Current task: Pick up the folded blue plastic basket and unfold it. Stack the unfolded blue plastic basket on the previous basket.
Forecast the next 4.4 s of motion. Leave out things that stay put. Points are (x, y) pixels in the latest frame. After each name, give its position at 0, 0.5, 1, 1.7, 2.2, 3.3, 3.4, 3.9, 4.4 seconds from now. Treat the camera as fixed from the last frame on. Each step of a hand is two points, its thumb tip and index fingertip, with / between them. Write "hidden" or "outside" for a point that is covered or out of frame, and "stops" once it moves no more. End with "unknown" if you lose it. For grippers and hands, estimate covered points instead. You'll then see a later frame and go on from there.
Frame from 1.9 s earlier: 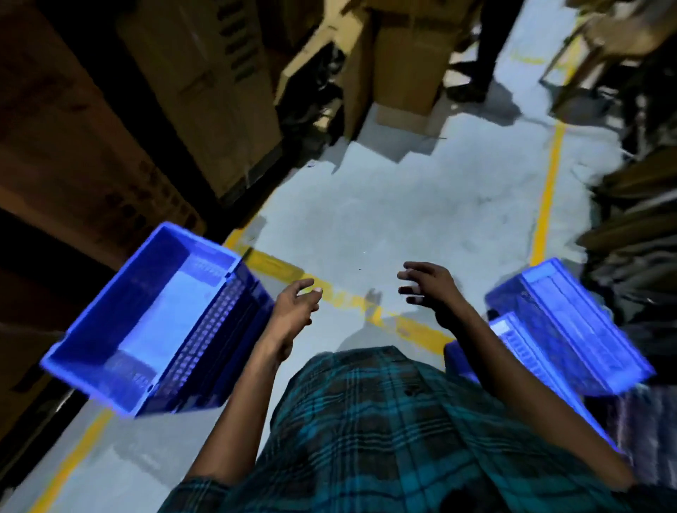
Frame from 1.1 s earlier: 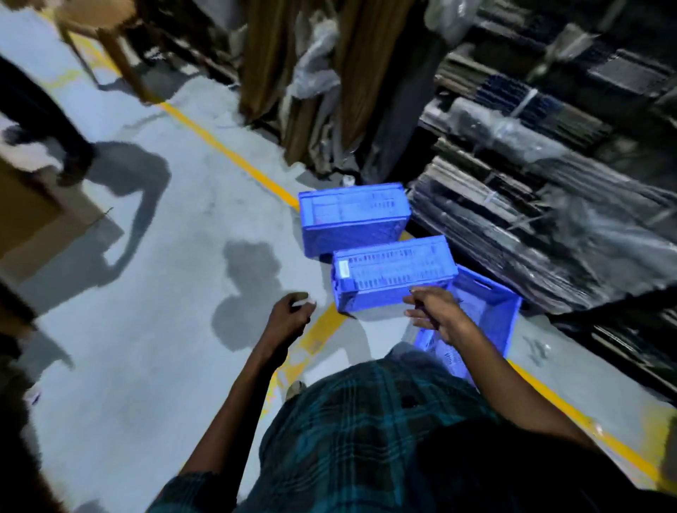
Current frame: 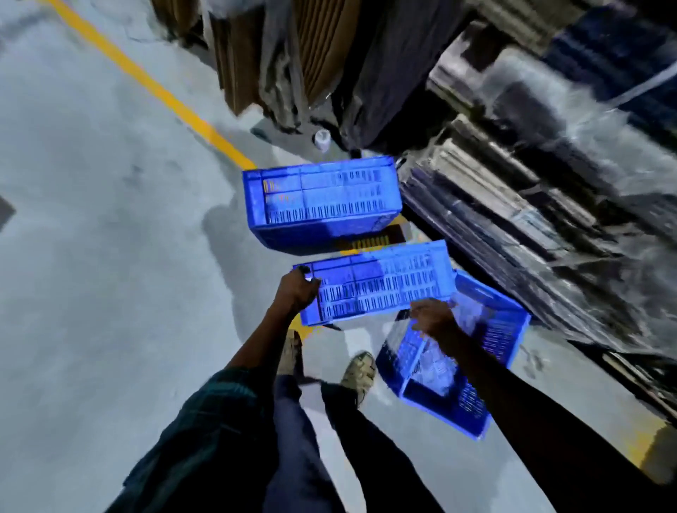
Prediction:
blue plastic basket: (376, 282) (371, 282) (371, 296) (315, 327) (332, 422) outside outside outside outside
left hand: (317, 279)/(306, 272) (330, 284)/(322, 258) (348, 313)/(343, 303) (214, 312)/(182, 297) (177, 504)/(156, 496) unknown
right hand: (415, 316)/(407, 314) (364, 281)/(369, 290) (372, 277)/(371, 290) (333, 348)/(322, 354) (387, 449)/(395, 448) outside outside outside outside

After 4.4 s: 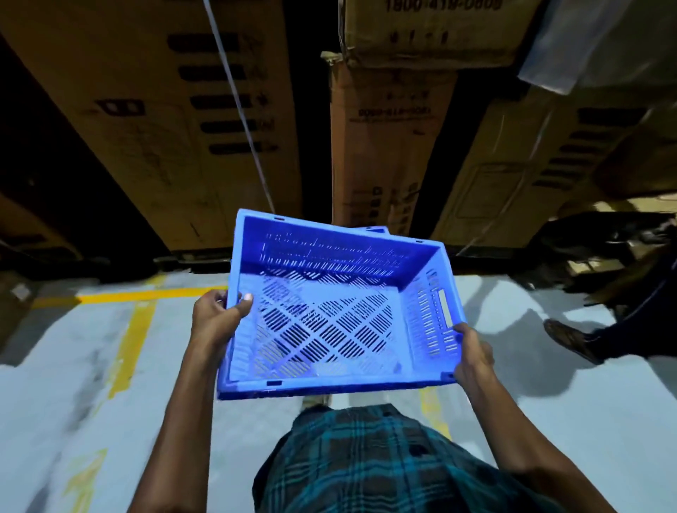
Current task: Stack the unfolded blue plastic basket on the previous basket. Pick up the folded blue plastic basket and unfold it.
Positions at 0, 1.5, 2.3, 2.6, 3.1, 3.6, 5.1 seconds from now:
blue plastic basket: (338, 312) (334, 275) (330, 266) (329, 260) (326, 255) (330, 260) hidden
left hand: (252, 296)/(242, 301) (260, 258)/(252, 263) (269, 265)/(257, 264) (278, 271)/(244, 264) (309, 283)/(298, 275) (317, 284)/(313, 271) outside
right hand: (454, 326)/(452, 340) (411, 258)/(413, 255) (410, 260)/(415, 250) (408, 266)/(415, 254) (387, 268)/(390, 261) (377, 283)/(376, 277) outside

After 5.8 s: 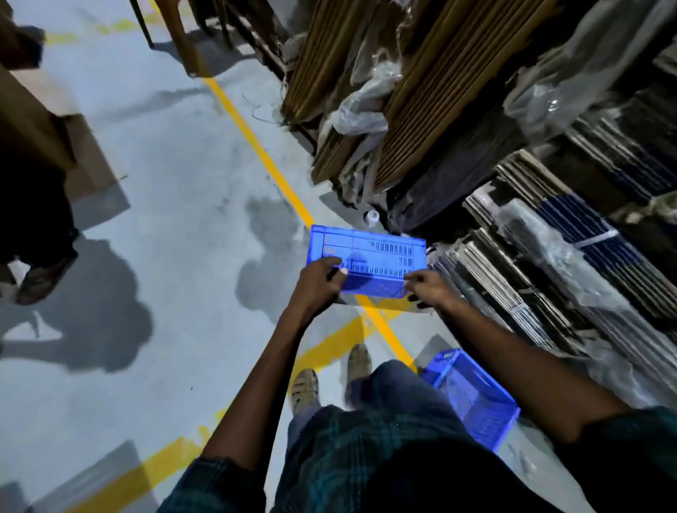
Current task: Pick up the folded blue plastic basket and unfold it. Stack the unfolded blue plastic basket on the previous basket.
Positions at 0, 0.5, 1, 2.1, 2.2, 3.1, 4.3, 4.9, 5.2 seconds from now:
blue plastic basket: (367, 260) (367, 260) (367, 261) (331, 311) (321, 326) outside outside outside outside
left hand: (343, 272)/(340, 264) (334, 235)/(329, 234) (342, 240)/(336, 234) (244, 360)/(216, 357) (232, 403)/(189, 417) outside unknown
right hand: (404, 284)/(401, 280) (387, 245)/(387, 242) (365, 248)/(369, 238) (350, 318)/(337, 313) (344, 340)/(329, 339) outside outside outside outside

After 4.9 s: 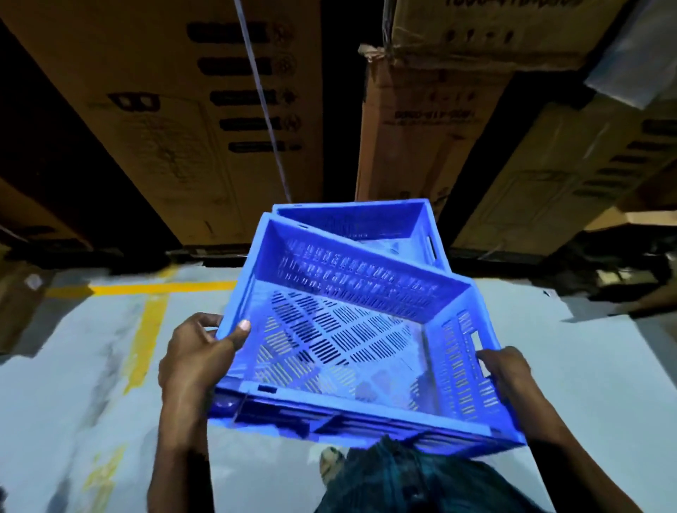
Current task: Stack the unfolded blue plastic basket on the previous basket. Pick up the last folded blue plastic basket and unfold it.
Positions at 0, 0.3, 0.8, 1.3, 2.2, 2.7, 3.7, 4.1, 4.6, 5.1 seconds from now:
blue plastic basket: (360, 338) (356, 351) (344, 334) (347, 260) (360, 231) (357, 226) (396, 333) stops
left hand: (252, 318)/(227, 327) (231, 345)/(215, 347) (208, 360)/(196, 361) (231, 284)/(219, 296) (264, 232)/(253, 238) (267, 224)/(251, 219) (474, 349)/(488, 333) outside outside outside
right hand: (478, 358)/(490, 371) (488, 370)/(496, 383) (478, 325)/(486, 343) (466, 233)/(470, 237) (455, 202)/(465, 206) (443, 217)/(470, 205) (523, 458)/(595, 488) outside outside outside

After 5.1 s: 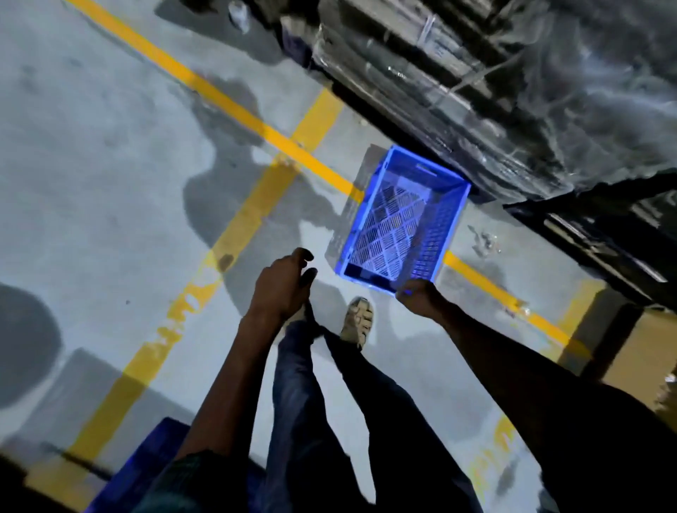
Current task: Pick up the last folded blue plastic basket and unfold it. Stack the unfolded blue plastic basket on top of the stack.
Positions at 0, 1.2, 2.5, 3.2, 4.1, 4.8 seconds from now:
blue plastic basket: (402, 224) (406, 236) (244, 325) outside hidden hidden
left hand: (313, 267)/(309, 255) (339, 253)/(335, 244) (78, 450)/(62, 421) unknown
right hand: (401, 305)/(405, 309) (374, 263)/(387, 259) (279, 435)/(291, 451) outside unknown

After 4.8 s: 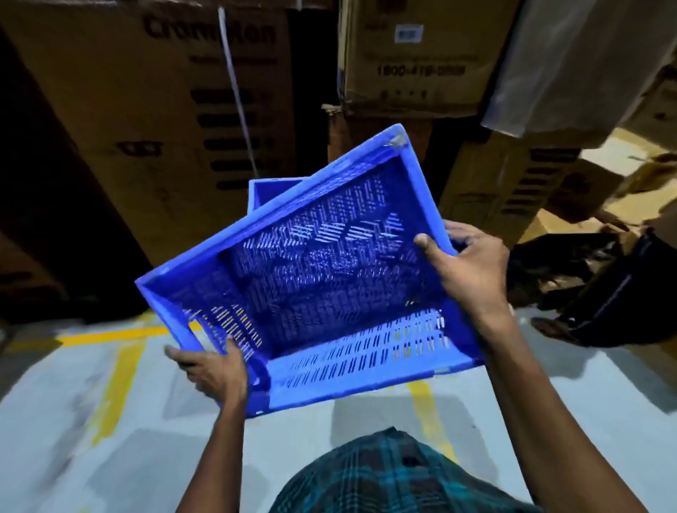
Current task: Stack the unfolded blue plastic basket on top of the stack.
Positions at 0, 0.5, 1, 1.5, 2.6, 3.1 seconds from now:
blue plastic basket: (323, 280) (336, 270) (313, 204) (340, 170) (339, 159) (333, 159)
left hand: (234, 339)/(180, 348) (192, 289)/(181, 302) (193, 177)/(185, 182) (251, 133)/(236, 156) (306, 149)/(290, 145) (323, 173)/(314, 163)
right hand: (416, 234)/(425, 234) (443, 215)/(445, 233) (419, 169)/(433, 191) (421, 145)/(426, 146) (387, 157)/(407, 160) (378, 185)/(386, 163)

